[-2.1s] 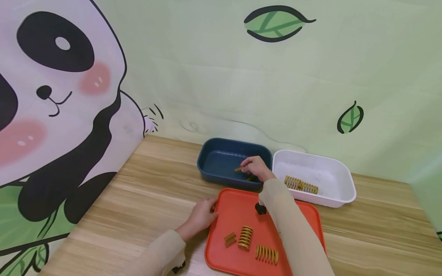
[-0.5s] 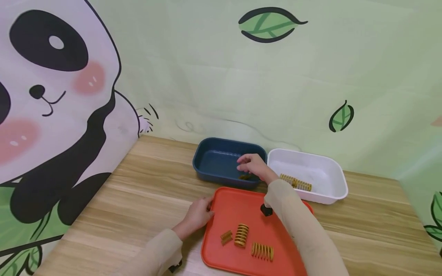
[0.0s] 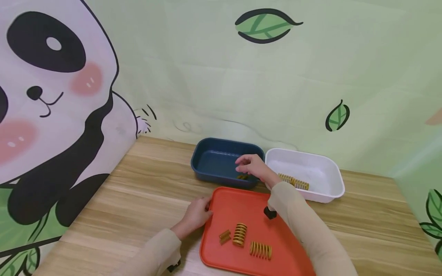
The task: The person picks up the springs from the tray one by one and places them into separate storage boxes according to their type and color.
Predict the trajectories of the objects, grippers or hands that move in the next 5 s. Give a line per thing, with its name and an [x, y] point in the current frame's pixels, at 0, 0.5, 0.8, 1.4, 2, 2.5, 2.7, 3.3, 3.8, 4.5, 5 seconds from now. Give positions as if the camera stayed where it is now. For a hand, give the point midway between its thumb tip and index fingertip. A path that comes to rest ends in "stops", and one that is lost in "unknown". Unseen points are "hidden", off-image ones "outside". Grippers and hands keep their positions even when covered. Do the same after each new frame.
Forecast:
right hand: [232, 163] [235, 167] [236, 171] [237, 180] [238, 194] [238, 201] [238, 204] [237, 212] [236, 216] [236, 219] [238, 224]

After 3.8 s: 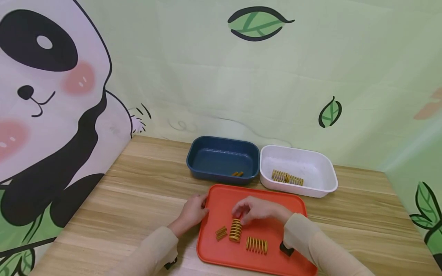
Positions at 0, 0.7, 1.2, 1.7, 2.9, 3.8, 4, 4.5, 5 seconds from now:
large yellow spring: [235, 230] [236, 231] [236, 233] [236, 235] [237, 230] [239, 227] [240, 225] [243, 219] [246, 211]
right hand: [232, 213] [232, 216] [234, 220] [237, 223] [238, 219] [239, 217] [240, 215] [243, 210] [246, 204]

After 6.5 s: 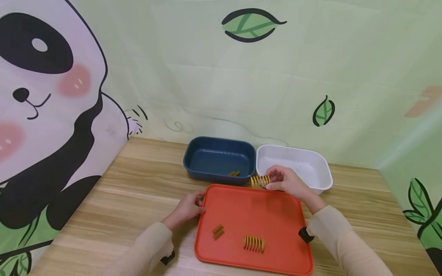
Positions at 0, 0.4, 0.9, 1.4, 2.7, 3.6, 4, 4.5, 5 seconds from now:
large yellow spring: [260, 181] [264, 176] [268, 172] [272, 169] [282, 162] [286, 164] [288, 164] stops
right hand: [260, 177] [263, 174] [266, 170] [271, 168] [280, 162] [283, 163] stops

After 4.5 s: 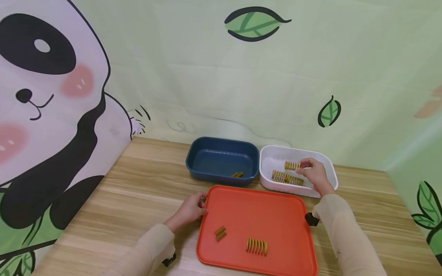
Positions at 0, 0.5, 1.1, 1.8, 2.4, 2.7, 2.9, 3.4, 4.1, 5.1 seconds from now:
large yellow spring: [294, 166] [294, 168] [294, 170] [292, 172] stops
right hand: [290, 164] [290, 165] [289, 167] [287, 169] [287, 168] [290, 166] [291, 166] [290, 164] [282, 165] [268, 185]

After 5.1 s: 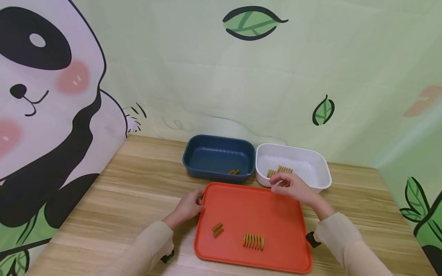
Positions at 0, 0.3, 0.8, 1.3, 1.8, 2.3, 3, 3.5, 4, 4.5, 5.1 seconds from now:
right hand: [264, 182] [261, 189] [259, 195] [257, 201] [255, 208] [253, 213] [251, 221] [251, 229] stops

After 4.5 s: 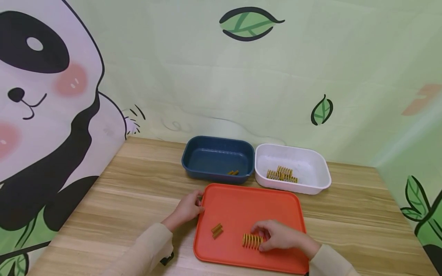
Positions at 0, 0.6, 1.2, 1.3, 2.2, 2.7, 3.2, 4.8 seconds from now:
large yellow spring: [253, 241] [251, 239] [253, 230] [253, 227] [259, 208] [265, 197] [271, 189] [288, 174]
right hand: [249, 233] [249, 231] [251, 223] [251, 221] [258, 205] [263, 194] [268, 187] [283, 172]

